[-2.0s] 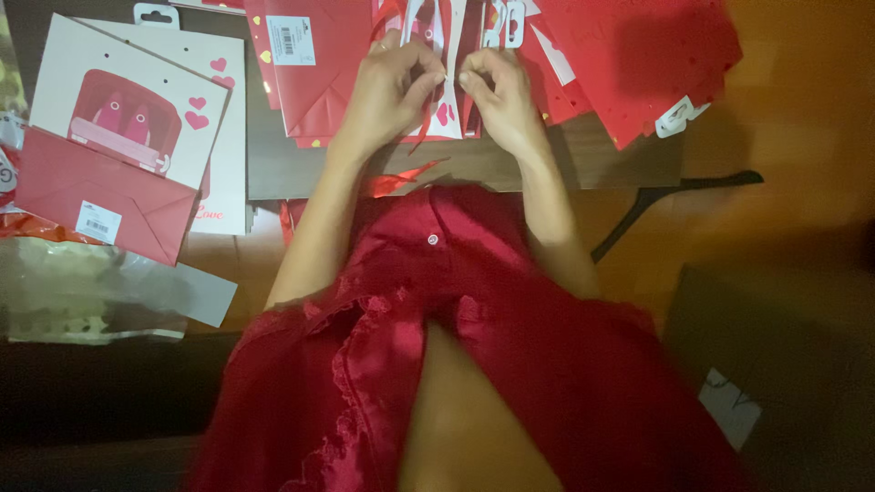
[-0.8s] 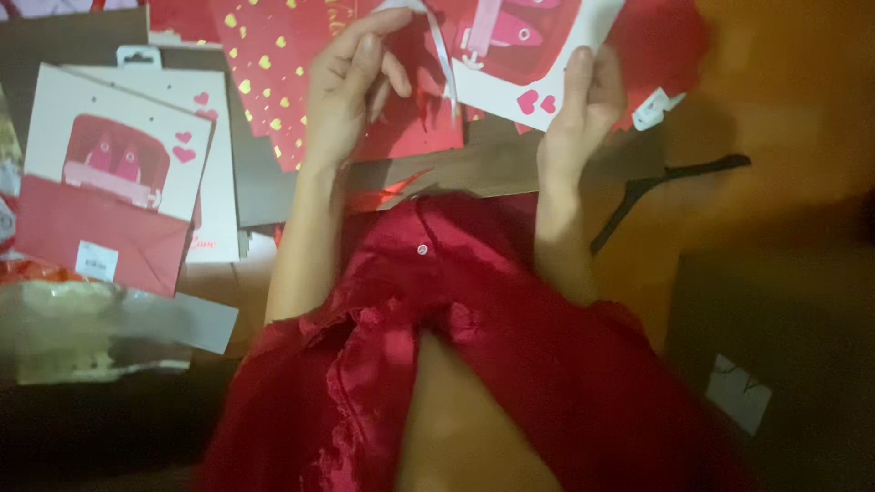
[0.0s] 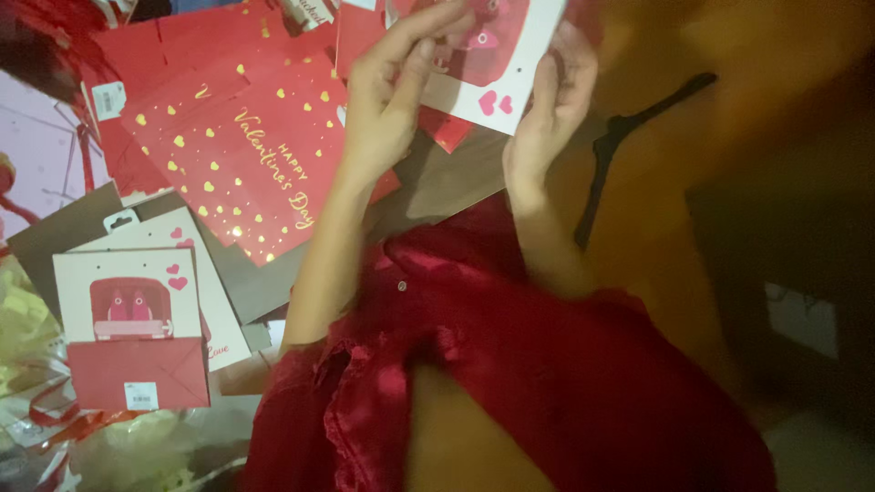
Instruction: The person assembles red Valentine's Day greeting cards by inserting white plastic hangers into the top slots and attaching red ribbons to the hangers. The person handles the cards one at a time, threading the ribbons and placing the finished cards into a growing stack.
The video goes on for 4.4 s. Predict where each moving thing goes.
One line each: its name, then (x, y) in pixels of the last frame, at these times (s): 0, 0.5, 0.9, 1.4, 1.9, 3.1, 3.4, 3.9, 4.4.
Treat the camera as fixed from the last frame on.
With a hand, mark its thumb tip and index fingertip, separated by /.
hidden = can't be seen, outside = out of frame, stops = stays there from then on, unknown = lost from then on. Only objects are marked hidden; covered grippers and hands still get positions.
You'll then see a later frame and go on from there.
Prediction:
red gift bag with gold hearts: (260, 157) (260, 157) (260, 157) (260, 157) (260, 157) (281, 171) (273, 175) (282, 173) (283, 172)
white ribbon: (364, 99) (373, 89) (357, 125) (313, 112) (348, 161) (312, 123) (338, 142) (349, 143) (347, 143)
left hand: (430, 41)/(458, 5) (377, 68)/(382, 35) (267, 105)/(260, 87) (375, 126)/(349, 116) (356, 120)/(355, 125) (353, 125)/(342, 120) (352, 125)/(341, 129) (363, 133)/(351, 134) (359, 134)/(351, 131)
right hand: (548, 62)/(560, 36) (424, 95)/(416, 88) (384, 98)/(373, 96) (384, 122)/(367, 78) (372, 143)/(349, 93) (397, 114)/(382, 75) (380, 126)/(368, 115) (383, 125)/(385, 116) (383, 128)/(384, 120)

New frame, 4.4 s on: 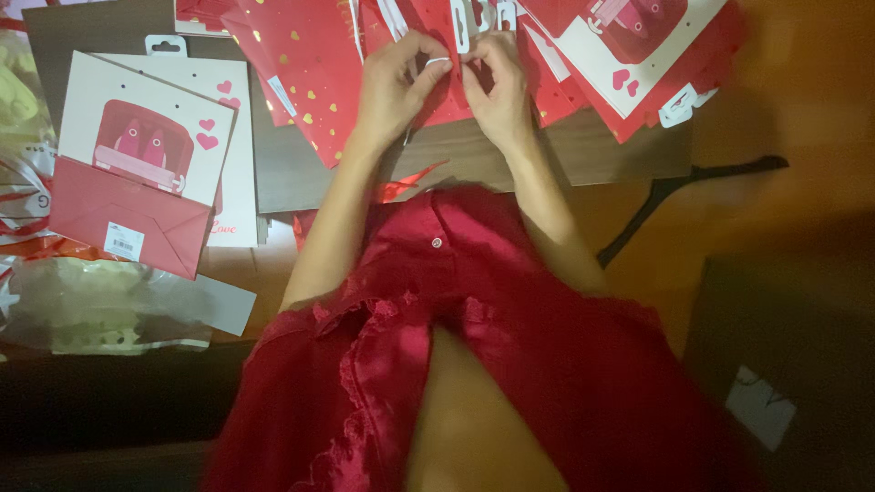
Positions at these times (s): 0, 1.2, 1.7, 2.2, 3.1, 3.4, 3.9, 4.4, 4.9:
white ribbon: (429, 66) (429, 62) (429, 59) (438, 59) (435, 58) (427, 91) (425, 95) stops
right hand: (467, 68)/(474, 59) (469, 61)/(473, 58) (467, 55)/(467, 51) (466, 56)/(472, 50) (454, 41)/(442, 25) (447, 7)/outside (444, 9)/outside (444, 16)/(441, 6) (454, 17)/(454, 12)

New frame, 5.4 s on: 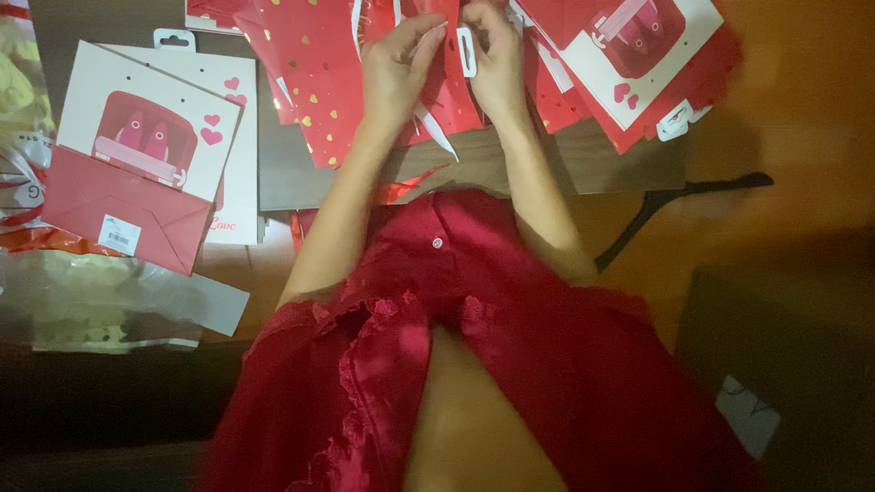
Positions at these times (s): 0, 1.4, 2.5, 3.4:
red gift bag with gold hearts: (375, 68) (377, 71) (375, 71) (605, 56)
white ribbon: (421, 107) (418, 109) (416, 103) (447, 34)
left hand: (443, 23)/(441, 7) (443, 23)/(440, 8) (414, 10)/outside (438, 20)/outside
right hand: (453, 18)/(454, 14) (460, 19)/(455, 14) (478, 5)/(459, 12) (692, 71)/(713, 52)

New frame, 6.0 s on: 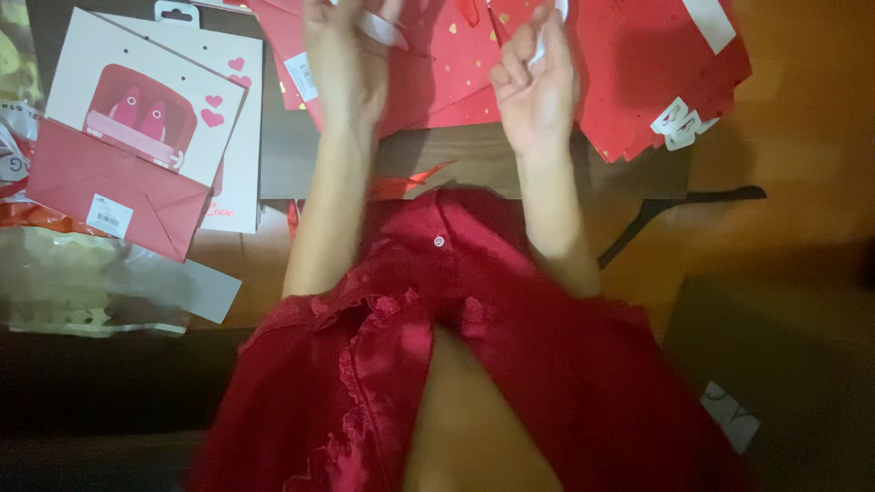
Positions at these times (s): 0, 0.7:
white ribbon: (383, 30) (433, 57)
right hand: (558, 19)/(537, 22) (434, 68)/(429, 92)

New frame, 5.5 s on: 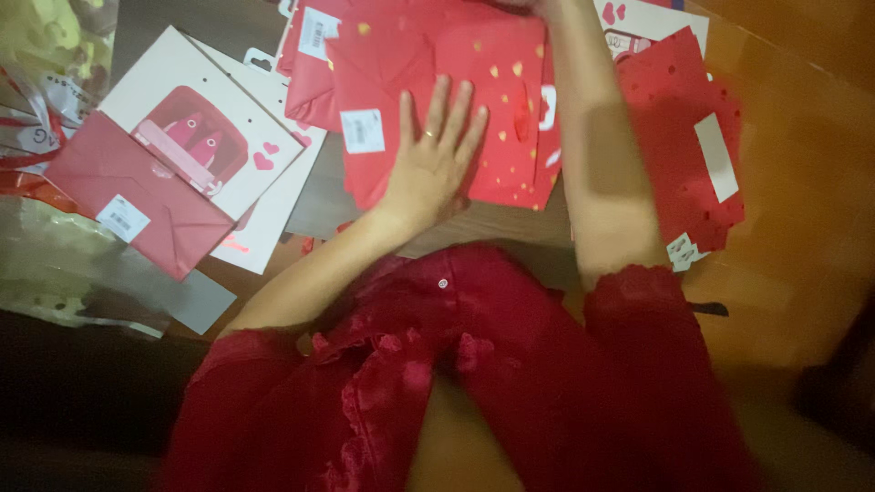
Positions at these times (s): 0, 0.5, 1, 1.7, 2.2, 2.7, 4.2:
red gift bag with gold hearts: (440, 109) (439, 128) (436, 130) (436, 135) (436, 135) (436, 135) (434, 127)
red ribbon: (522, 109) (522, 109) (522, 109) (522, 109) (508, 143) (482, 109) (475, 104)
left hand: (464, 210)/(481, 108) (459, 224)/(476, 123) (496, 233)/(495, 123) (502, 139)/(491, 128) (504, 139)/(493, 139) (474, 79)/(471, 62) (496, 135)/(482, 129)

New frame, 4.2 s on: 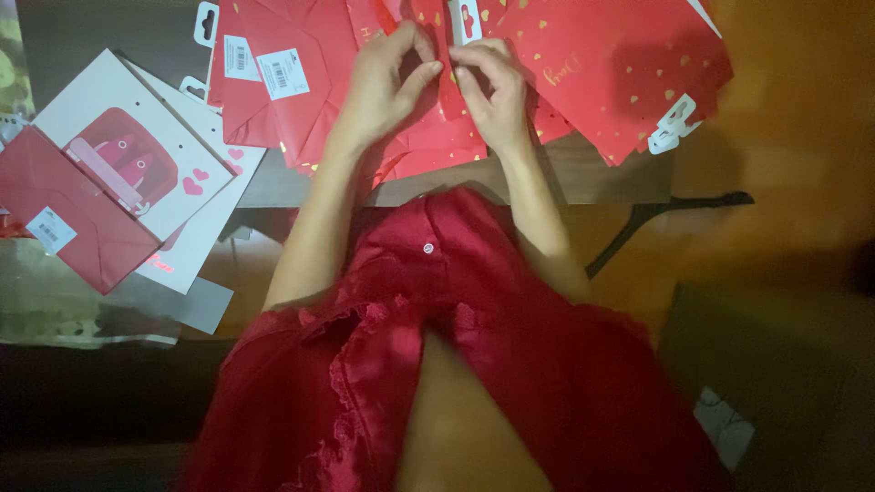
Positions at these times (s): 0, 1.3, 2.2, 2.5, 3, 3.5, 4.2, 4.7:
red ribbon: (396, 30) (406, 26) (420, 7) (424, 13) (405, 6) (410, 9) (414, 6) (396, 5)
left hand: (439, 65)/(422, 61) (408, 36)/outside (424, 11)/outside (431, 20)/(426, 14) (415, 3)/(415, 2) (422, 15)/(420, 11) (418, 10)/(421, 3) outside
right hand: (461, 71)/(452, 46) (464, 62)/(462, 49) (464, 36)/(460, 20) outside (431, 5)/outside (446, 4)/outside (454, 4)/outside outside

